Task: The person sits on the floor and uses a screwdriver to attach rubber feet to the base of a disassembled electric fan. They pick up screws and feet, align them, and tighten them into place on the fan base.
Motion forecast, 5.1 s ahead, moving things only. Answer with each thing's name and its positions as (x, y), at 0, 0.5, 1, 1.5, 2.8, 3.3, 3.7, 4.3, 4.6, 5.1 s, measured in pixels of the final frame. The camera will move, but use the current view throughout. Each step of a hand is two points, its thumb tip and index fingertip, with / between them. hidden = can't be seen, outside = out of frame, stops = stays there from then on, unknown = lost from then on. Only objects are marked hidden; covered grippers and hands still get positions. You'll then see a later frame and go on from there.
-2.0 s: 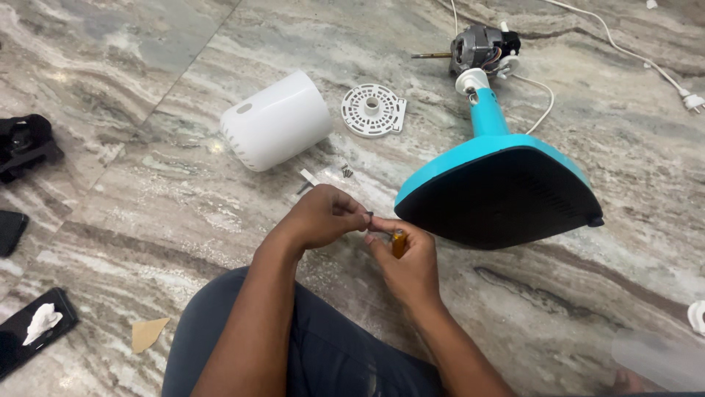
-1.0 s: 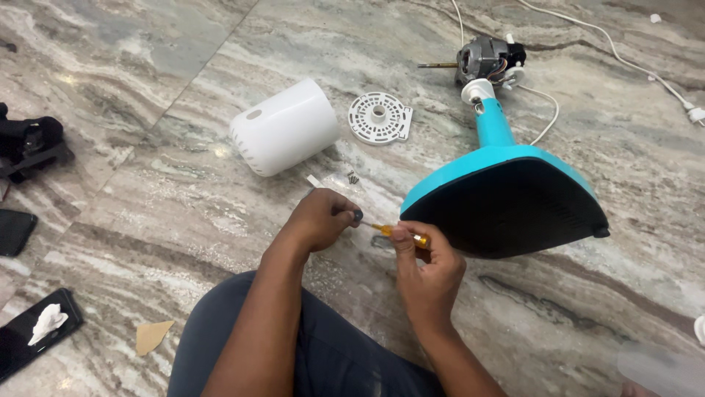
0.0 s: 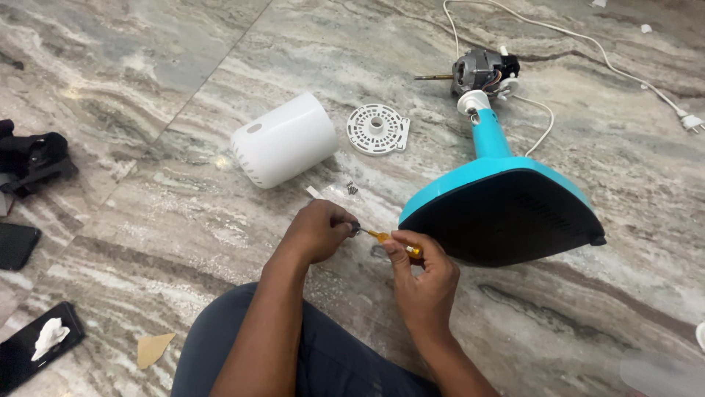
yellow-handled screwdriver: (390, 241) (387, 244) (387, 244) (389, 240) (397, 241) (401, 264) (404, 264) (411, 265) (409, 266) (415, 263)
black rubber foot: (355, 227) (354, 224) (354, 225) (354, 225) (352, 219) (369, 240) (372, 243) (379, 241) stops
left hand: (350, 228)/(354, 224) (348, 229)/(353, 223) (348, 225)/(353, 223) (349, 226)/(351, 226) (351, 225)/(347, 218) (367, 239)/(365, 234) (367, 242)/(369, 239) (368, 247)/(369, 246) (368, 247)/(368, 244) (371, 253)/(367, 246)
right hand: (385, 241)/(395, 235) (382, 249)/(390, 237) (391, 251)/(388, 238) (398, 248)/(393, 234) (399, 245)/(415, 228) (381, 246)/(372, 250) (376, 247)/(370, 247) (384, 243)/(378, 240) (377, 250)/(378, 237) (379, 248)/(379, 244)

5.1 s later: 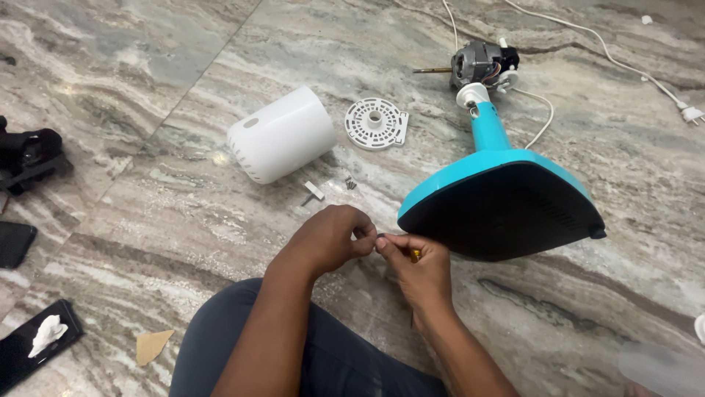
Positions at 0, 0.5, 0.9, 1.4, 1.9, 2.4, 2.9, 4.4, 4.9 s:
yellow-handled screwdriver: (415, 257) (416, 257) (416, 257) (397, 256) (392, 260) (393, 258) (394, 269) (403, 263) (400, 266)
black rubber foot: (380, 237) (381, 236) (381, 232) (354, 225) (329, 218) hidden hidden hidden hidden
black rubber foot: hidden hidden hidden hidden hidden (345, 229) (366, 242) (379, 238) (377, 230)
left hand: (370, 248)/(367, 240) (373, 242)/(369, 238) (374, 233)/(369, 235) (345, 226)/(346, 222) (314, 219)/(315, 212) (347, 234)/(349, 229) (362, 242)/(364, 237) (375, 247)/(375, 235) (373, 239)/(372, 224)
right hand: (379, 242)/(379, 238) (379, 242)/(380, 238) (378, 242)/(381, 239) (380, 259)/(372, 233) (379, 263)/(370, 245) (375, 248)/(373, 239) (372, 243)/(368, 246) (385, 238)/(377, 239) (381, 236)/(372, 235)

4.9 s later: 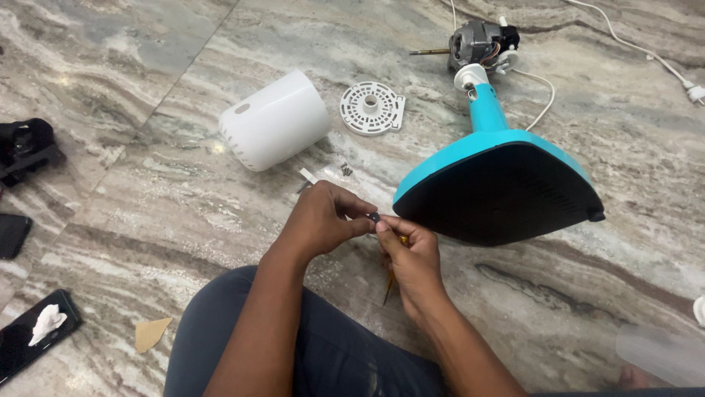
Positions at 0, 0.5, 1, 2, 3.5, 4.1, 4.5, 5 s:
yellow-handled screwdriver: (398, 254) (406, 242) (404, 243) (405, 243) (393, 253) (554, 257) outside (609, 219)
turquoise fan base with black underside and motor: (498, 168) (498, 168) (498, 168) (498, 168) (498, 168) (498, 168) (478, 175) (460, 153)
black rubber foot: (373, 217) (377, 220) (375, 220) (374, 219) (329, 210) (318, 214) stops
black rubber foot: (597, 216) (597, 216) (597, 216) (597, 216) (597, 216) (597, 216) (597, 216) (562, 240)
left hand: (370, 227)/(369, 211) (370, 220)/(367, 218) (369, 220)/(364, 224) (370, 218)/(373, 211) (319, 210)/(315, 204) (420, 242)/(373, 194) (430, 236)/(418, 224) (400, 190)/(388, 176)
right hand: (377, 224)/(369, 222) (376, 225)/(373, 219) (374, 228)/(372, 224) (372, 228)/(370, 221) (372, 261)/(367, 237) (537, 242)/(572, 253) outside (583, 213)/(573, 195)

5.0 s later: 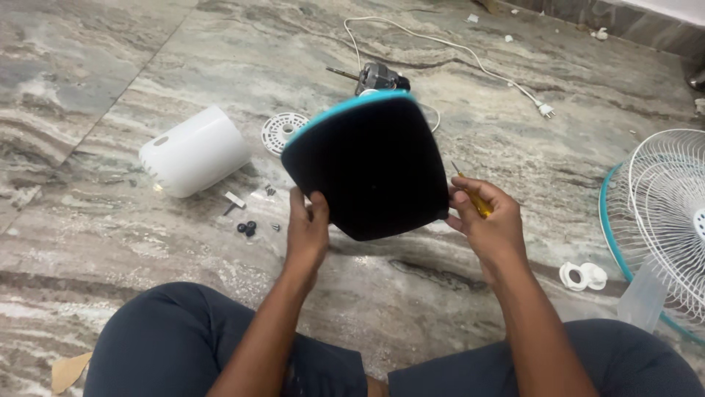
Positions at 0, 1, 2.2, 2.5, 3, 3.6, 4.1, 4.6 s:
yellow-handled screwdriver: (475, 196) (440, 192) (422, 223) (421, 222) (416, 225) (409, 233) (411, 232) (404, 234)
turquoise fan base with black underside and motor: (367, 157) (326, 119) (324, 112) (327, 114) stops
black rubber foot: (443, 214) (407, 188) (397, 183) stops
left hand: (321, 189)/(314, 181) (354, 192)/(309, 174) (380, 194)/(264, 162) stops
right hand: (457, 194)/(451, 182) (408, 197)/(425, 168) (391, 212)/(415, 202) (392, 212)/(415, 201) (389, 211)/(408, 201) (389, 216)/(397, 203) (389, 214)/(398, 202) (393, 219)/(392, 209)

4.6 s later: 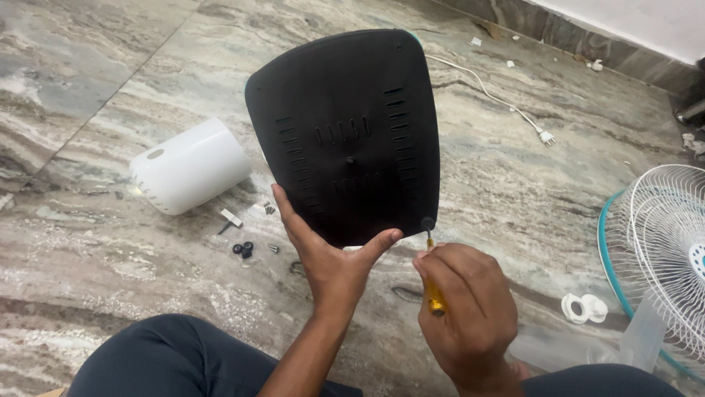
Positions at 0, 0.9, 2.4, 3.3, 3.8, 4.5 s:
yellow-handled screwdriver: (434, 285) (437, 259) (434, 269) (437, 265) (438, 270) (439, 272)
right hand: (419, 264)/(422, 256) (399, 277)/(421, 257) (386, 318)/(412, 290) (419, 287)/(422, 285) (404, 297)/(415, 289) (435, 290)/(411, 288)

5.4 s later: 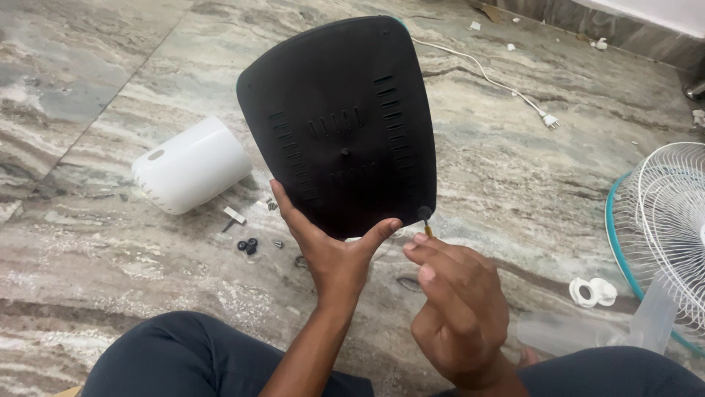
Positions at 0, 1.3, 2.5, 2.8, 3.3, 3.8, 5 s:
yellow-handled screwdriver: (430, 234) (459, 248) (455, 252) (454, 250) (448, 250) (444, 252) (427, 254)
turquoise fan base with black underside and motor: (340, 126) (349, 131) (357, 166) (359, 172) (385, 160) (383, 161) (395, 159)
black rubber foot: (424, 213) (431, 221) (426, 243) (427, 241) (422, 243) (418, 243) (404, 247)
left hand: (399, 222)/(273, 186) (405, 226)/(278, 189) (369, 232)/(311, 210) (368, 227)/(318, 214) (379, 227)/(340, 206) (358, 217)/(308, 195) (343, 224)/(300, 186)
right hand: (439, 270)/(425, 267) (427, 223)/(439, 217) (418, 251)/(427, 242) (417, 248)/(427, 241) (415, 248)/(423, 238) (410, 250)/(420, 242) (394, 252)/(402, 245)

